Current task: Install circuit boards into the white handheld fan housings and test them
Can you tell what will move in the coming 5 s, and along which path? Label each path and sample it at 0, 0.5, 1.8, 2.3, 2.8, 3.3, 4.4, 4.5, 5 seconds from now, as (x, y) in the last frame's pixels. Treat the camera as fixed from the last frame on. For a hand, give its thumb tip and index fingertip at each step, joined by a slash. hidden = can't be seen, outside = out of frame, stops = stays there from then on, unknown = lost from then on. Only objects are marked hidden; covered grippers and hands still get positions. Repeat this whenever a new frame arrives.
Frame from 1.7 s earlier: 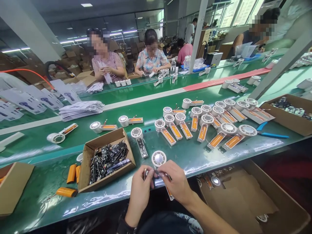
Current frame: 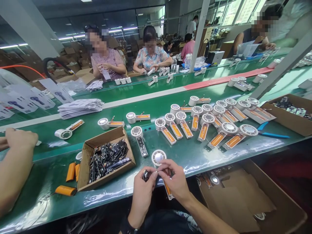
narrow black circuit board: (146, 176) (149, 176) (154, 187) (153, 188) (153, 187) (153, 188) (152, 180) (152, 179) hidden
left hand: (159, 170)/(157, 175) (151, 170)/(152, 163) (157, 172)/(157, 166) (159, 173)/(158, 168) (155, 171)/(158, 167) (158, 173)/(158, 168) (160, 175)/(159, 172) (161, 175)/(159, 173) (160, 175)/(162, 175)
right hand: (160, 170)/(158, 165) (161, 170)/(156, 163) (161, 168)/(154, 159) (162, 170)/(150, 157) (163, 169)/(154, 155) (160, 171)/(149, 158) (163, 170)/(157, 176) stops

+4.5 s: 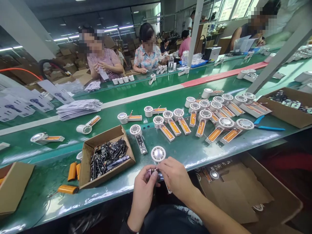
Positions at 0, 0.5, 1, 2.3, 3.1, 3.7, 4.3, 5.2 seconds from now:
narrow black circuit board: (151, 175) hidden hidden (155, 182) stops
left hand: (159, 170)/(157, 169) (159, 170)/(161, 171) (160, 169)/(162, 170) (155, 168)/(157, 163) stops
right hand: (160, 167)/(156, 174) (159, 170)/(156, 172) (159, 169)/(154, 172) (161, 163)/(154, 164) (161, 164)/(152, 160) (161, 164)/(152, 163) (159, 166)/(151, 167) (161, 164)/(152, 165)

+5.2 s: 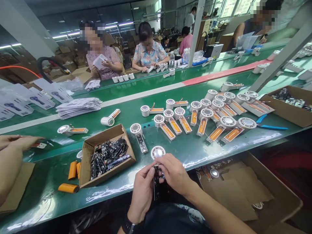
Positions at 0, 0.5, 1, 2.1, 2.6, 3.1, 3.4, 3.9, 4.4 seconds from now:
right hand: (161, 164)/(153, 165) (162, 163)/(153, 161) (160, 166)/(152, 166) (164, 159)/(165, 154) (165, 162)/(164, 156) (166, 163)/(158, 161) (164, 164)/(157, 161) (166, 169)/(163, 165) (164, 168)/(160, 167)

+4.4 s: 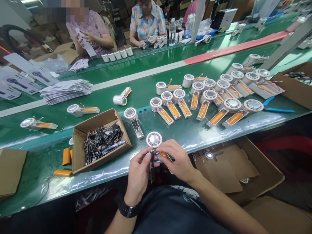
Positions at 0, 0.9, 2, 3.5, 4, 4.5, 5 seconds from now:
left hand: (153, 153)/(154, 147) (153, 153)/(155, 148) (154, 155)/(155, 150) (151, 157)/(152, 153) (151, 158)/(151, 153) (152, 160)/(151, 154) (154, 160)/(153, 154)
right hand: (160, 154)/(155, 152) (159, 149)/(153, 148) (158, 150)/(150, 151) (156, 152)/(146, 148) stops

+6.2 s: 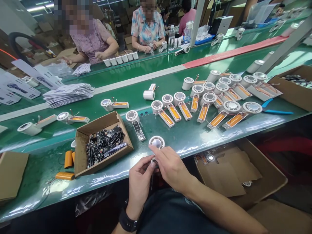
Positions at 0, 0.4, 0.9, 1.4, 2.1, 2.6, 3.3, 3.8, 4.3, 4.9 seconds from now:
white handheld fan housing with orange battery: (157, 146) (158, 146) (157, 147) (158, 149) (162, 153) (159, 152) (150, 149) (143, 140) (135, 141) (156, 142)
narrow black circuit board: (152, 174) (152, 175) (151, 174) (152, 172) (174, 177) (166, 179) (167, 182) (155, 147) (150, 157) (162, 162)
left hand: (157, 163)/(155, 157) (156, 164)/(156, 159) (154, 164)/(151, 156) (156, 167)/(155, 165) (160, 177)/(161, 159) (162, 160)/(156, 143) (149, 157)/(133, 137) (142, 147)/(131, 132) (134, 150)/(125, 135) (154, 145)/(145, 133)
right hand: (159, 158)/(147, 147) (158, 158)/(148, 143) (158, 157)/(149, 147) (158, 162)/(148, 152) (166, 163)/(165, 159) (158, 166)/(158, 162) (160, 159)/(158, 164) (147, 147)/(142, 147) (142, 154)/(145, 147) (166, 160)/(156, 160)

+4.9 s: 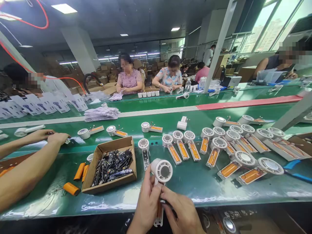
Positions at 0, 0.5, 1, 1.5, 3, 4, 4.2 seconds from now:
white handheld fan housing with orange battery: (161, 176) (183, 176) (175, 172) (148, 169) (143, 158) (147, 161) (148, 163)
narrow black circuit board: (164, 201) (178, 197) (191, 192) (153, 183) (148, 177) (152, 180) (153, 184)
left hand: (160, 179)/(153, 163) (182, 176)/(174, 162) (182, 175)/(181, 175) (148, 174)/(138, 158) (143, 165)/(136, 153) (149, 168)/(152, 162) (149, 170)/(155, 169)
right hand: (169, 201)/(158, 196) (199, 199)/(184, 196) (193, 193)/(187, 187) (159, 188)/(149, 173) (148, 193)/(148, 174) (151, 200)/(153, 178) (153, 202)/(153, 181)

